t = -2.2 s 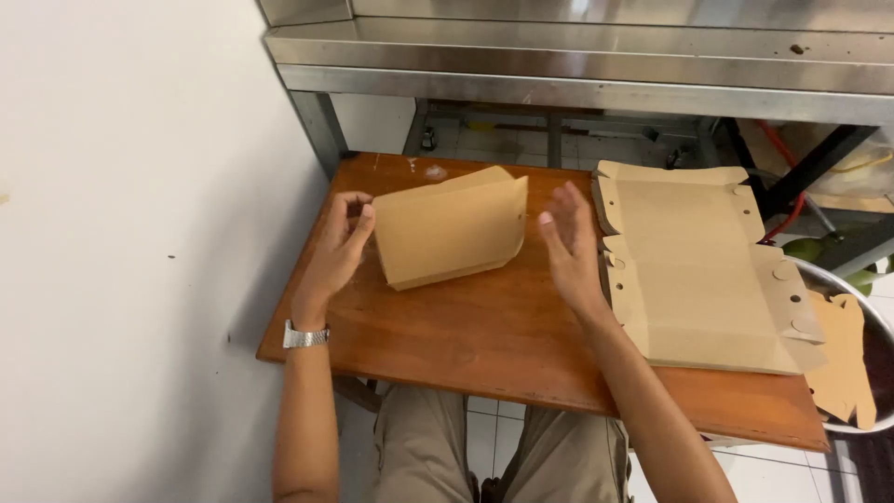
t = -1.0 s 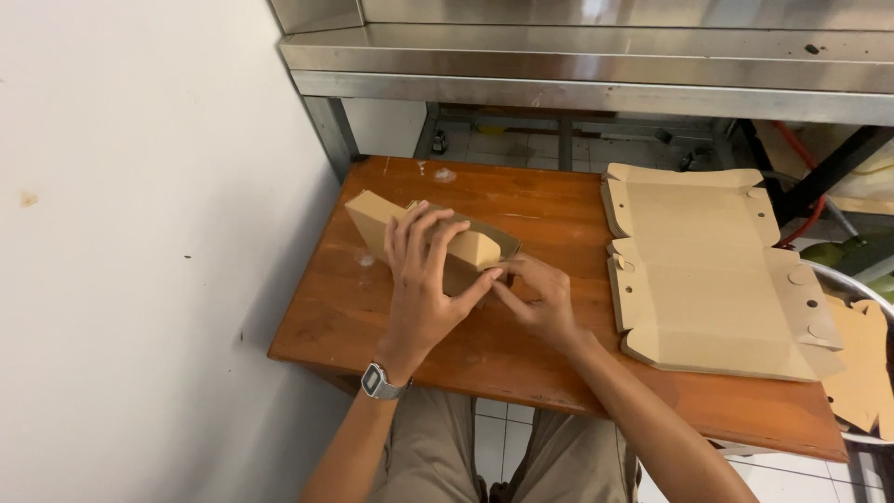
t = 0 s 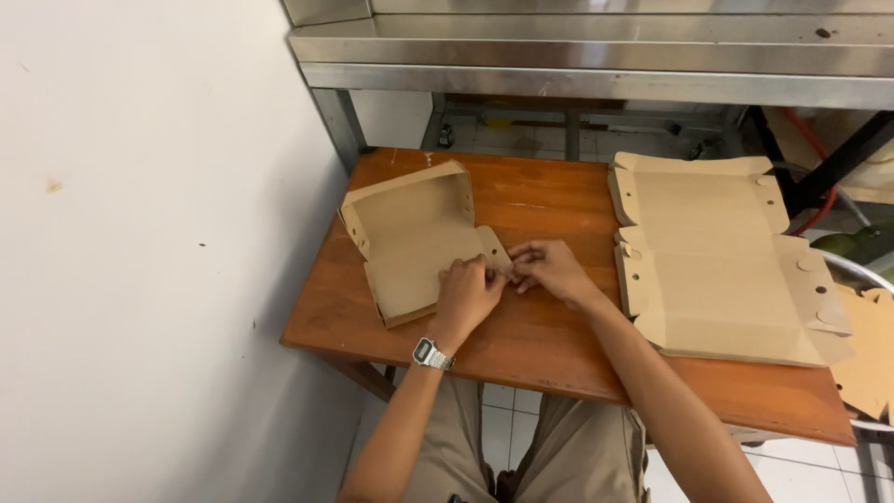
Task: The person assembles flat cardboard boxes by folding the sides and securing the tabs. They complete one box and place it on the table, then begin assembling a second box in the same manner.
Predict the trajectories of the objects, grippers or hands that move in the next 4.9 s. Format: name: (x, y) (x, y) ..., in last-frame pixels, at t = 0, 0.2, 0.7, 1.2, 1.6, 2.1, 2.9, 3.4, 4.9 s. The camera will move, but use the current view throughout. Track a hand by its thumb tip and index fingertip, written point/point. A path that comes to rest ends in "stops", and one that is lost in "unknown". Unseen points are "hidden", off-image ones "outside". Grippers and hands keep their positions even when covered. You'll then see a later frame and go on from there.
brown cardboard box: (420, 245) (420, 244) (421, 223) (425, 262) (432, 250) (427, 250) (422, 250) (414, 252) (506, 214)
left hand: (504, 273)/(490, 284) (502, 275)/(492, 286) (505, 257)/(506, 263) (515, 242)/(514, 234) (519, 244)/(517, 236) (514, 245)/(512, 237) (513, 245)/(510, 229) (504, 247)/(505, 230) (452, 195)/(441, 192)
right hand: (514, 271)/(509, 256) (510, 272)/(506, 275) (515, 241)/(512, 237) (530, 237)/(523, 228) (535, 233)/(528, 229) (529, 236)/(524, 234) (528, 240)/(520, 235) (516, 242)/(512, 238) (561, 217)/(576, 219)

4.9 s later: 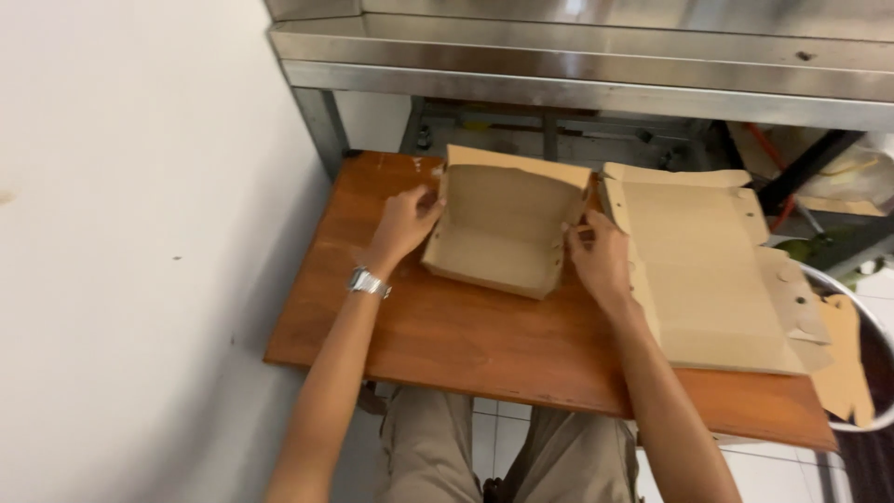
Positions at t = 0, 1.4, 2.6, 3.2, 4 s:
brown cardboard box: (506, 224) (505, 235) (530, 228) (522, 244) (526, 248)
left hand: (452, 204)/(438, 199) (438, 210)/(442, 208) (517, 208)/(543, 192) (527, 203)/(550, 184) (539, 244)/(544, 202)
right hand: (561, 227)/(575, 230) (577, 241)/(574, 233) (543, 211)/(569, 153) (544, 208)/(553, 180) (552, 193)/(569, 185)

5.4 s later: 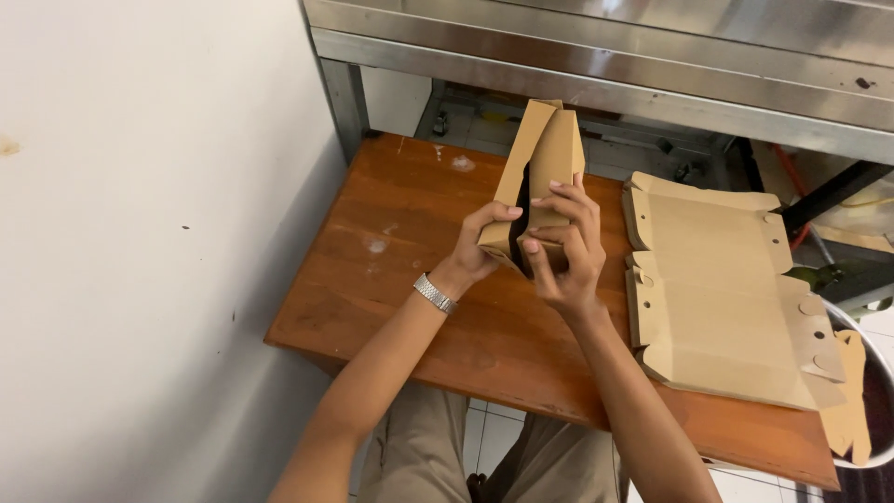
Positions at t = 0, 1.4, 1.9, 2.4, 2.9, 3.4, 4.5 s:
brown cardboard box: (538, 182) (547, 174) (557, 188) (526, 178) (500, 187) (478, 194) (554, 162)
left hand: (516, 210)/(525, 212) (552, 203)/(497, 122) (529, 211)/(521, 156) (501, 150)/(488, 151) (452, 160)/(452, 159) (466, 215)/(422, 150) (463, 164)/(469, 139)
right hand: (526, 238)/(529, 232) (551, 200)/(574, 156) (570, 222)/(600, 166) (490, 259)/(579, 183) (549, 204)/(558, 172) (519, 217)/(532, 201) (614, 186)/(614, 169)

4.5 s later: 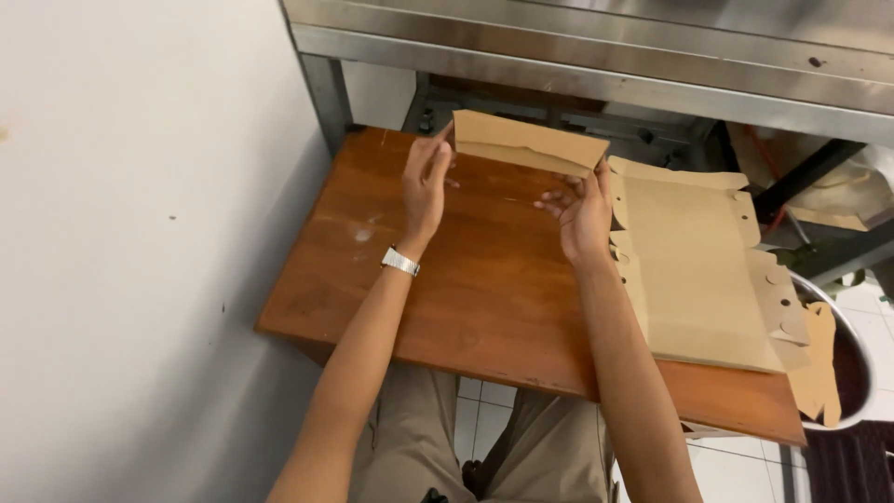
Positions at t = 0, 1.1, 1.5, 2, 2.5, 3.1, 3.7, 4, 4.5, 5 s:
brown cardboard box: (529, 144) (557, 184) (572, 191) (535, 136) (504, 138) (461, 174) (393, 144) stops
left hand: (442, 148)/(447, 124) (543, 237)/(548, 207) (556, 260)/(562, 226) (486, 156)/(457, 126) (463, 159)/(417, 121) (474, 196)/(469, 171) (443, 185)/(433, 162) (442, 182)/(429, 161) (496, 204)/(487, 182) (467, 178)/(452, 153)
right hand: (588, 166)/(588, 151) (609, 165)/(564, 161) (602, 174)/(567, 171) (586, 173)/(604, 149) (538, 187)/(571, 138) (521, 197)/(556, 175) (504, 214)/(525, 178) (508, 221)/(524, 188) (607, 216)/(627, 211) (603, 280)/(635, 243)

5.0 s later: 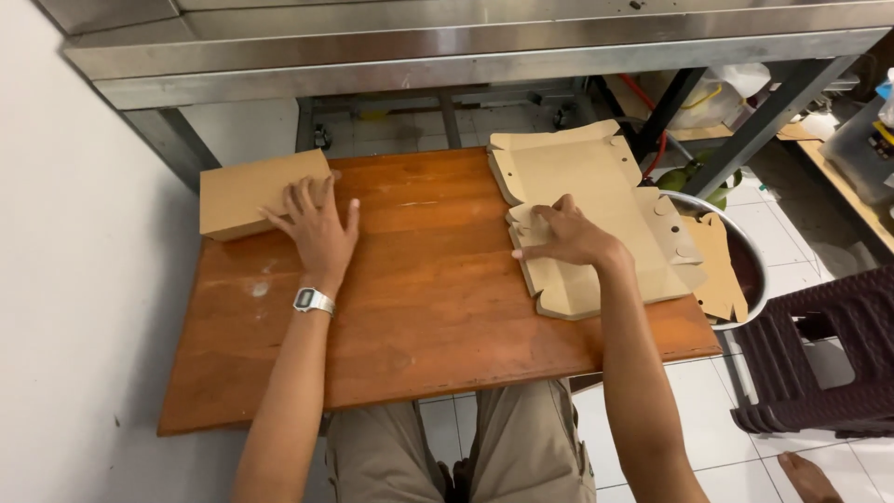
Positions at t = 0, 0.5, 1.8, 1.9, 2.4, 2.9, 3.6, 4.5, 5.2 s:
flat cardboard box blank: (587, 212) (587, 216) (494, 200) (429, 239) (385, 295) (409, 267) (424, 258) (427, 265) (433, 266)
left hand: (354, 201)/(331, 179) (320, 222)/(313, 201) (368, 205)/(378, 199) (355, 205)/(364, 196) (296, 188)/(354, 195) (340, 226)/(336, 204) (364, 212)/(335, 177) (358, 195)/(334, 170) (362, 193)/(343, 174)
right hand: (515, 263)/(536, 217) (543, 235)/(547, 231) (512, 242)/(521, 243) (475, 288)/(480, 286) (486, 319)/(481, 328) (535, 234)/(551, 201) (475, 201)/(499, 165) (493, 189)/(492, 188) (510, 175)/(514, 173)

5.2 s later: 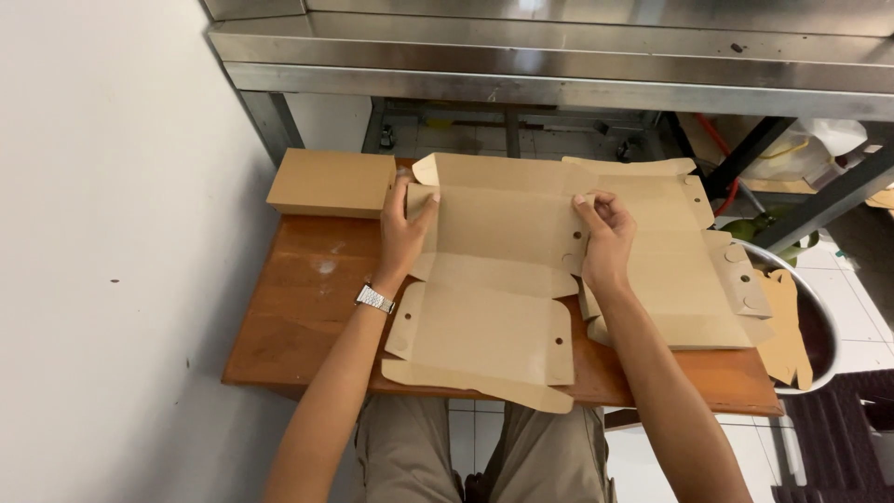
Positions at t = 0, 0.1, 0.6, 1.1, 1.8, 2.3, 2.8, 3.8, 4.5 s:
flat cardboard box blank: (489, 275) (495, 280) (485, 280) (484, 286) (496, 322) (484, 346) (481, 346) (491, 335) (491, 334)
left hand: (436, 196)/(421, 176) (438, 197)/(423, 180) (431, 185)/(426, 189) (416, 192)/(424, 174) (445, 235)/(445, 202) (543, 235)/(529, 269) (525, 234)/(516, 253) (535, 234)/(533, 228) (535, 225)/(530, 216)
right hand: (579, 200)/(582, 198) (582, 200)/(586, 202) (570, 219)/(567, 196) (563, 205)/(554, 195) (554, 227)/(549, 221) (531, 241)/(530, 229) (521, 250)/(520, 245) (547, 230)/(540, 232) (551, 222)/(541, 228)

